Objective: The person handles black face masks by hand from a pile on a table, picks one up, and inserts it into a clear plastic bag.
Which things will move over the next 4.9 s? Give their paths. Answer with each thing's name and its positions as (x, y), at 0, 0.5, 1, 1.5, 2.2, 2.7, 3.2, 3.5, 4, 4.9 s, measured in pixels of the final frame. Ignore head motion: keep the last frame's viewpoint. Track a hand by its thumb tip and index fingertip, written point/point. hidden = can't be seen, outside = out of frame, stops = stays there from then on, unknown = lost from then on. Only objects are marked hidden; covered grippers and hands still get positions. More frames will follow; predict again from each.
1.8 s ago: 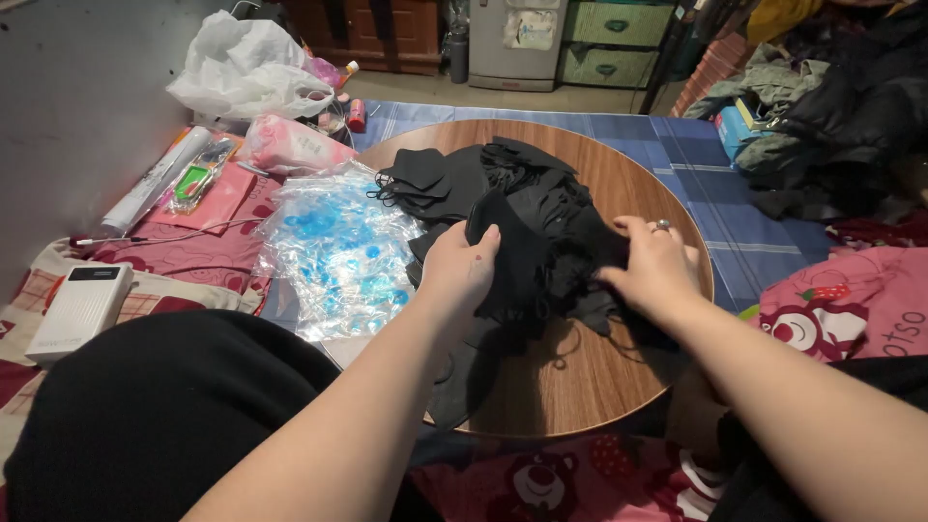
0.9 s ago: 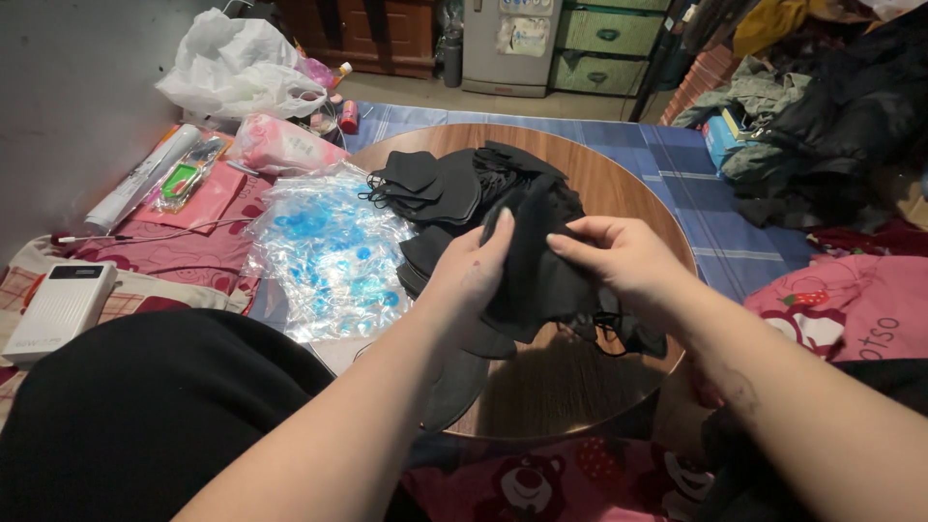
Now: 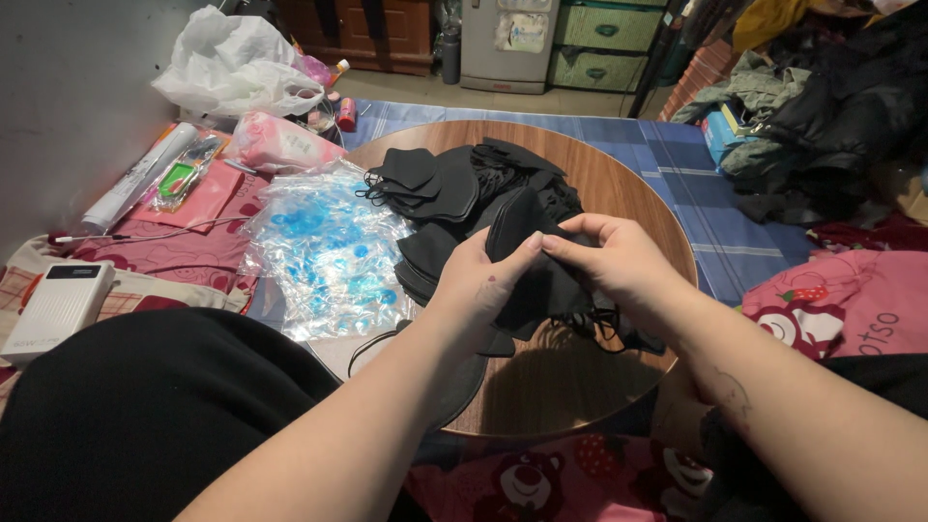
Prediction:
stack of black face masks: (534, 268) (539, 267) (516, 254) (537, 263) (552, 261) (560, 254) (559, 262) (561, 262) (550, 287) (517, 266)
left hand: (551, 229)/(531, 236) (546, 235)/(532, 236) (491, 198)/(481, 204) (534, 226)/(527, 233) (532, 238)/(500, 222) (575, 262)/(531, 202) (555, 247)/(534, 204) (546, 241)/(532, 206) (561, 233)/(539, 253) (483, 207)/(476, 220)
right hand: (544, 242)/(547, 239) (541, 226)/(555, 197) (547, 239)/(559, 251) (605, 264)/(543, 173) (564, 226)/(563, 220) (586, 223)/(576, 224) (584, 226)/(570, 231) (585, 219)/(574, 222) (542, 244)/(533, 221) (560, 236)/(559, 223)

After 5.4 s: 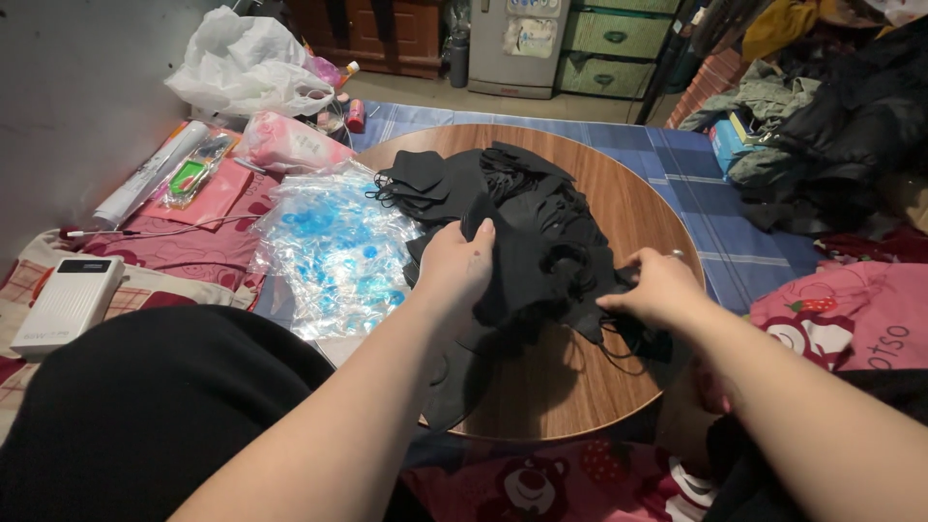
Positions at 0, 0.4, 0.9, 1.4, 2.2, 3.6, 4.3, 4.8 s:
stack of black face masks: (510, 268) (513, 270) (514, 269) (511, 269) (519, 283) (554, 281) (533, 268) (521, 265)
black face mask: (606, 297) (600, 288) (613, 246) (611, 248) (567, 255) hidden hidden hidden
black face mask: hidden hidden hidden hidden hidden hidden (642, 313) (635, 295)
left hand: (481, 214)/(466, 228) (487, 219)/(468, 230) (487, 218)/(472, 232) (483, 220)/(470, 232) (524, 213)/(521, 238) (573, 243)/(558, 248) (526, 220)/(514, 220) (512, 221)/(491, 220)
right hand: (600, 302)/(629, 267) (593, 296)/(622, 268) (627, 248)/(642, 232) (635, 252)/(644, 244) (585, 228)/(587, 203) (561, 253)/(567, 231) (582, 252)/(585, 249) (631, 320)/(669, 301)

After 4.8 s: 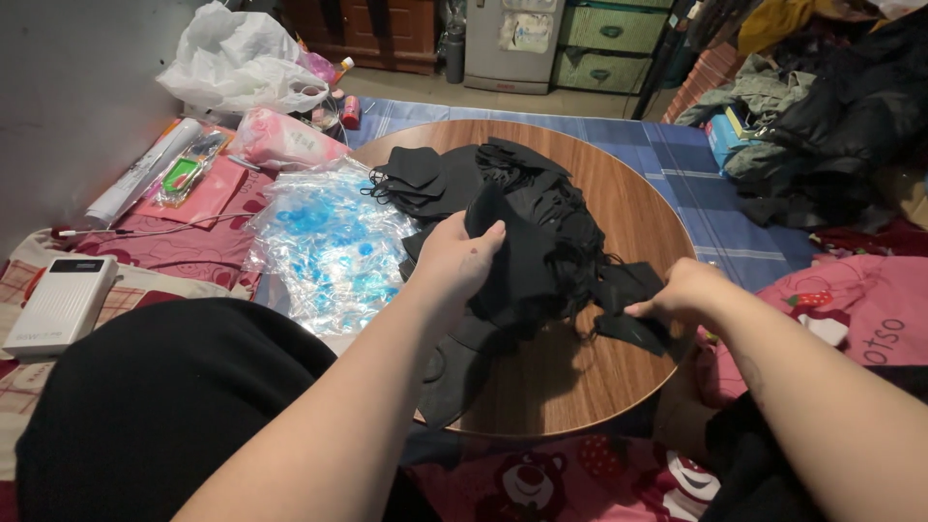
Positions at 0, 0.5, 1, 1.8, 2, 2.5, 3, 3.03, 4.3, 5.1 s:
stack of black face masks: (516, 261) (520, 264) (522, 268) (520, 269) (517, 268) (512, 262) (515, 271) (512, 271) (556, 279) (551, 286)
black face mask: (631, 290) (628, 288) (637, 282) (640, 241) (653, 207) (577, 299) (567, 257) (562, 252) hidden hidden
left hand: (508, 216)/(486, 215) (512, 225)/(488, 219) (512, 228)/(488, 221) (514, 229)/(488, 226) (500, 234)/(507, 241) (521, 241)/(509, 247) (530, 234)/(516, 236) (529, 230)/(513, 233) (530, 166)/(553, 243) (583, 242)/(563, 247)
right hand: (627, 315)/(665, 296) (614, 320)/(652, 292) (631, 298)/(674, 257) (689, 235)/(650, 219) (696, 201)/(668, 181) (573, 298)/(559, 239) (581, 250)/(588, 213) (584, 246)/(589, 216) (557, 236)/(562, 238) (552, 266)/(550, 250)

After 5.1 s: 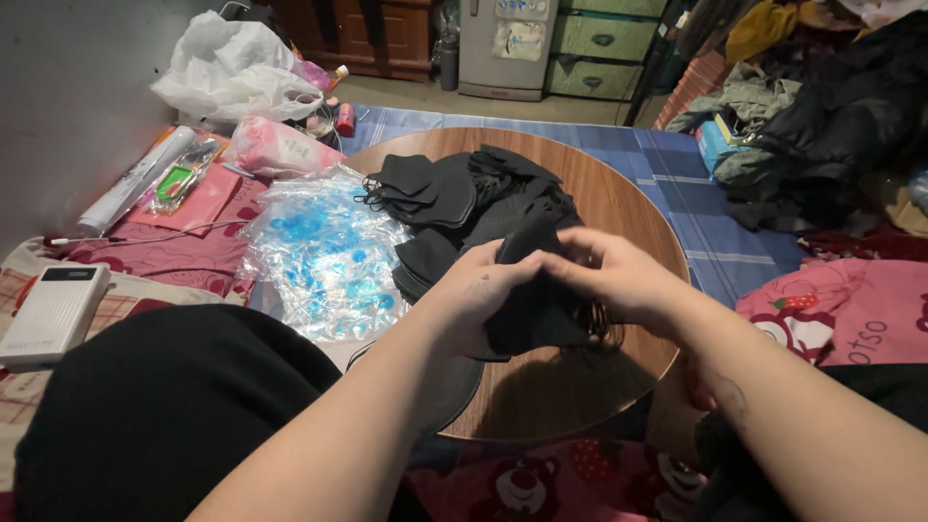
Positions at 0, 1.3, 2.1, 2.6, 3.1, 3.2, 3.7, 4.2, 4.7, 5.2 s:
stack of black face masks: (539, 293) (527, 279) (525, 273) (524, 274) (519, 280) (521, 297) (518, 317) (527, 310) (538, 299) (543, 315)
clear plastic bag: hidden hidden (327, 248) (320, 230) (336, 201) (370, 219) (457, 226) (484, 255) (485, 257) (469, 278)
left hand: (569, 250)/(551, 254) (359, 272)/(354, 246) (330, 281)/(317, 265) (329, 242)/(309, 234) (409, 210)/(406, 186) (438, 241)/(445, 212) (481, 263)/(501, 253) (442, 248)/(432, 254) (428, 265)/(415, 266) (427, 272)/(419, 249)
right hand: (540, 273)/(538, 258) (549, 270)/(556, 277) (554, 263)/(560, 270) (554, 264)/(560, 271) (548, 284)/(549, 276) (542, 306)/(541, 293) (522, 323)/(524, 310) (538, 304)/(540, 295) (548, 293)/(551, 292) (551, 303)/(558, 301)

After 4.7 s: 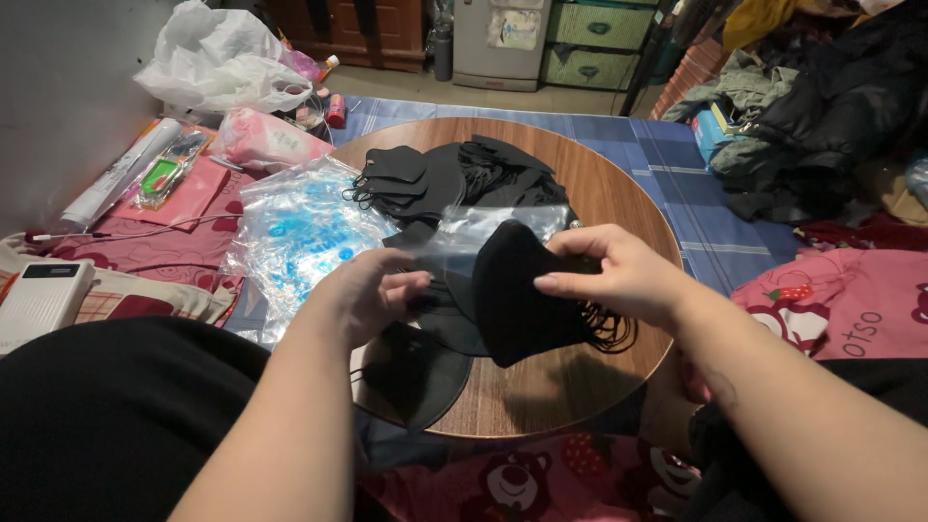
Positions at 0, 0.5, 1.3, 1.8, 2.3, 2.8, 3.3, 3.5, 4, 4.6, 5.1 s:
stack of black face masks: (525, 293) (530, 309) (532, 305) (537, 289) (527, 251) (515, 263) (514, 276) (518, 268) (518, 280) stops
clear plastic bag: (471, 249) (455, 271) (463, 265) (461, 263) (456, 222) (486, 221) (483, 227) (486, 227) (492, 232) (482, 239) (475, 250)
left hand: (414, 258)/(402, 260) (413, 266)/(406, 242) (430, 230)/(426, 229) (428, 249)/(417, 208) (413, 216)/(403, 204) (450, 235)/(443, 230) (397, 248)/(398, 252) (400, 256)/(405, 257) (463, 237)/(442, 243) (483, 283)/(444, 250) (445, 267)/(446, 274)
right hand: (535, 287)/(538, 285) (538, 297)/(545, 294) (541, 296)/(549, 293) (545, 280)/(555, 281) (547, 227)/(538, 233) (534, 241)/(525, 246) (523, 259)/(529, 266) (525, 254)/(534, 261) (524, 271)/(538, 277) stops

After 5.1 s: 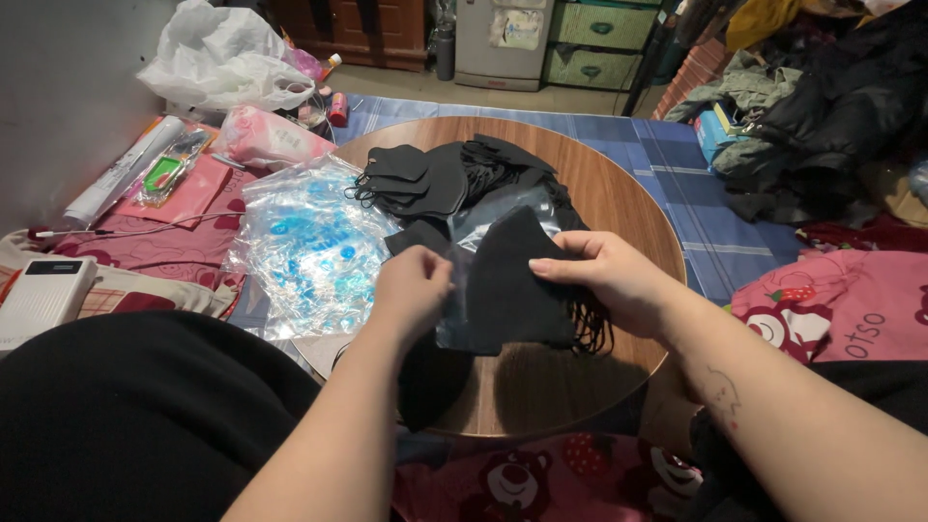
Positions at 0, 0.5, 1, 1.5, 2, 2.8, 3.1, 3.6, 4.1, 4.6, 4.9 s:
stack of black face masks: (519, 283) (534, 271) (524, 270) (537, 327) (547, 329) (560, 327) (559, 324) (560, 320) (553, 308) (552, 304) (552, 284)
clear plastic bag: (476, 249) (467, 249) (417, 139) (471, 246) (471, 249) (499, 266) (494, 273) (467, 244) (461, 225) (489, 216) (494, 208)
left hand: (446, 266)/(446, 273) (408, 247)/(420, 258) (434, 179)/(432, 183) (485, 246)/(486, 246) (511, 270)/(511, 261) (514, 261)/(515, 274) (499, 253)/(506, 268) (511, 257)/(510, 267) (519, 257)/(513, 261) (529, 259)/(524, 265) (516, 246)/(511, 253)
right hand: (527, 269)/(539, 273) (538, 252)/(551, 259) (546, 257)/(561, 258) (532, 297)/(542, 292) (536, 298)/(539, 292) (549, 300)/(526, 295) (555, 300)/(545, 296) (551, 297)/(562, 298) (549, 279)/(555, 275) (543, 275)/(550, 260) (545, 247)/(557, 245)

